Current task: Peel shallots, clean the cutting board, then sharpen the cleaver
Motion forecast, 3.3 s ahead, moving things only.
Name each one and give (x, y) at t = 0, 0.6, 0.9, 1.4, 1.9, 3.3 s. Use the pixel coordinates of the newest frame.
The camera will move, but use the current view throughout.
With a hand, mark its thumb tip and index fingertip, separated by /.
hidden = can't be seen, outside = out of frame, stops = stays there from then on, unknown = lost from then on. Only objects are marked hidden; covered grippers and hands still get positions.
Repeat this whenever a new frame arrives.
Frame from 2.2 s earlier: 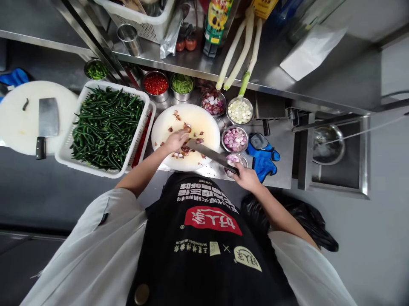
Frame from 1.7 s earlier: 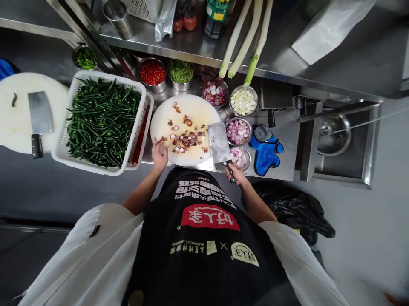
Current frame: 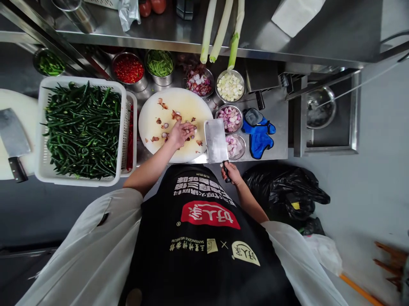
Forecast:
cleaver with black handle: (217, 145) (196, 132) (186, 130) (204, 139) (185, 141) (219, 108)
pile of shallot peels: (183, 133) (178, 136) (174, 134) (177, 138) (169, 130) (201, 81)
left hand: (181, 116)/(192, 124) (155, 141)/(149, 137) (157, 116)/(153, 111) (178, 137)/(179, 132) (185, 135)/(181, 127) (190, 87)/(189, 87)
right hand: (225, 162)/(223, 167) (199, 146)/(202, 152) (197, 148)/(203, 152) (211, 154)/(214, 160) (192, 156)/(196, 161) (218, 131)/(220, 139)

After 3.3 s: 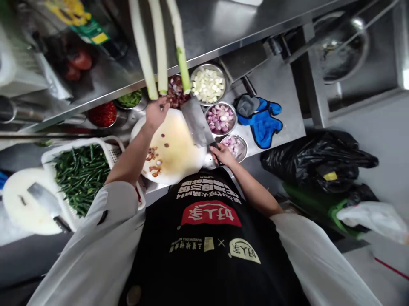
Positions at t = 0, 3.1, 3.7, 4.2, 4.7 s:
cleaver with black handle: (199, 126) (174, 149) (169, 145) stops
steel scrap bowl: (176, 91) (167, 90) (214, 144) (249, 156) (265, 148)
pile of shallot peels: (175, 94) (170, 89) (216, 146) (254, 156) (274, 150)
left hand: (165, 109)/(165, 107) (158, 90)/(157, 92) (200, 152)/(200, 147) (207, 109)/(200, 107) (202, 114)/(202, 114)
right hand: (208, 146)/(214, 150) (196, 161)/(191, 154) (226, 157)/(226, 156) (262, 171)/(259, 174) (280, 167)/(275, 168)

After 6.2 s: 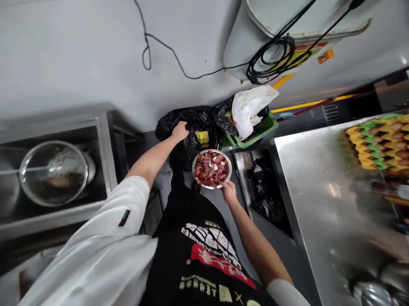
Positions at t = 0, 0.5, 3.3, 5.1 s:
steel scrap bowl: (212, 169) (212, 135) outside outside
pile of shallot peels: (212, 169) (212, 135) hidden hidden
black garbage bag: (189, 132) (186, 141) (181, 135) (181, 135)
left hand: (186, 132)/(186, 124) (165, 154)/(167, 156) unknown
right hand: (219, 183)/(219, 183) (216, 143)/(215, 145) (126, 217)/(128, 214) (76, 160)/(78, 159)

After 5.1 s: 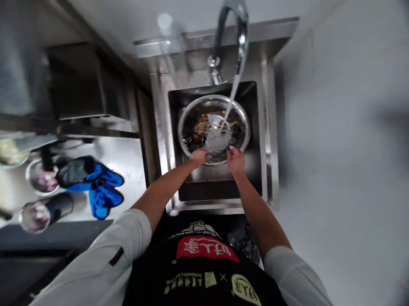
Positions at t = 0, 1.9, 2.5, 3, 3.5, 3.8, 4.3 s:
left hand: (207, 157)/(210, 156) (11, 229)/(13, 222) outside/(6, 223) outside/(3, 233) outside outside outside

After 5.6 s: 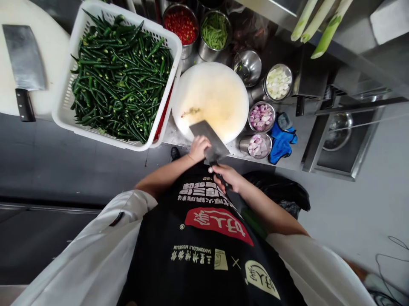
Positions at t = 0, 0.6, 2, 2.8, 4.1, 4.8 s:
cleaver with black handle: (211, 145) (222, 151) (222, 135) (223, 143) (203, 124) (201, 126)
left hand: (210, 144)/(209, 148) (217, 145)/(216, 149) (221, 138)/(220, 142) (219, 138)/(217, 142) (205, 133)/(206, 136) (201, 131)/(201, 134)
right hand: (210, 166)/(211, 170) (219, 166)/(219, 171) (223, 157)/(223, 164) (220, 158)/(221, 164) (207, 152)/(209, 157) (200, 150)/(203, 156)

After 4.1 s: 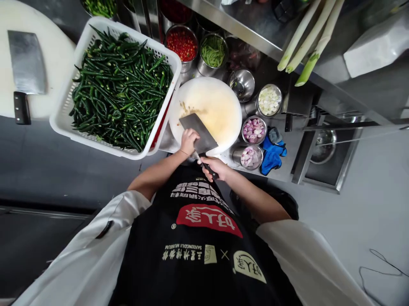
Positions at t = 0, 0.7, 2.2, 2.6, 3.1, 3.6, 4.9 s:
cleaver with black handle: (199, 137) (197, 139) (222, 154) (227, 156) (225, 141) (225, 135) (235, 140)
left hand: (201, 144)/(201, 148) (197, 143)/(197, 146) (219, 155)/(217, 157) (223, 155)/(221, 158) (221, 144)/(219, 146) (219, 136)/(219, 137) (227, 142)/(226, 142)
right hand: (201, 164)/(203, 169) (195, 162)/(197, 168) (220, 173)/(220, 179) (225, 173)/(225, 179) (224, 163)/(225, 167) (225, 155)/(228, 158) (238, 161)/(242, 162)

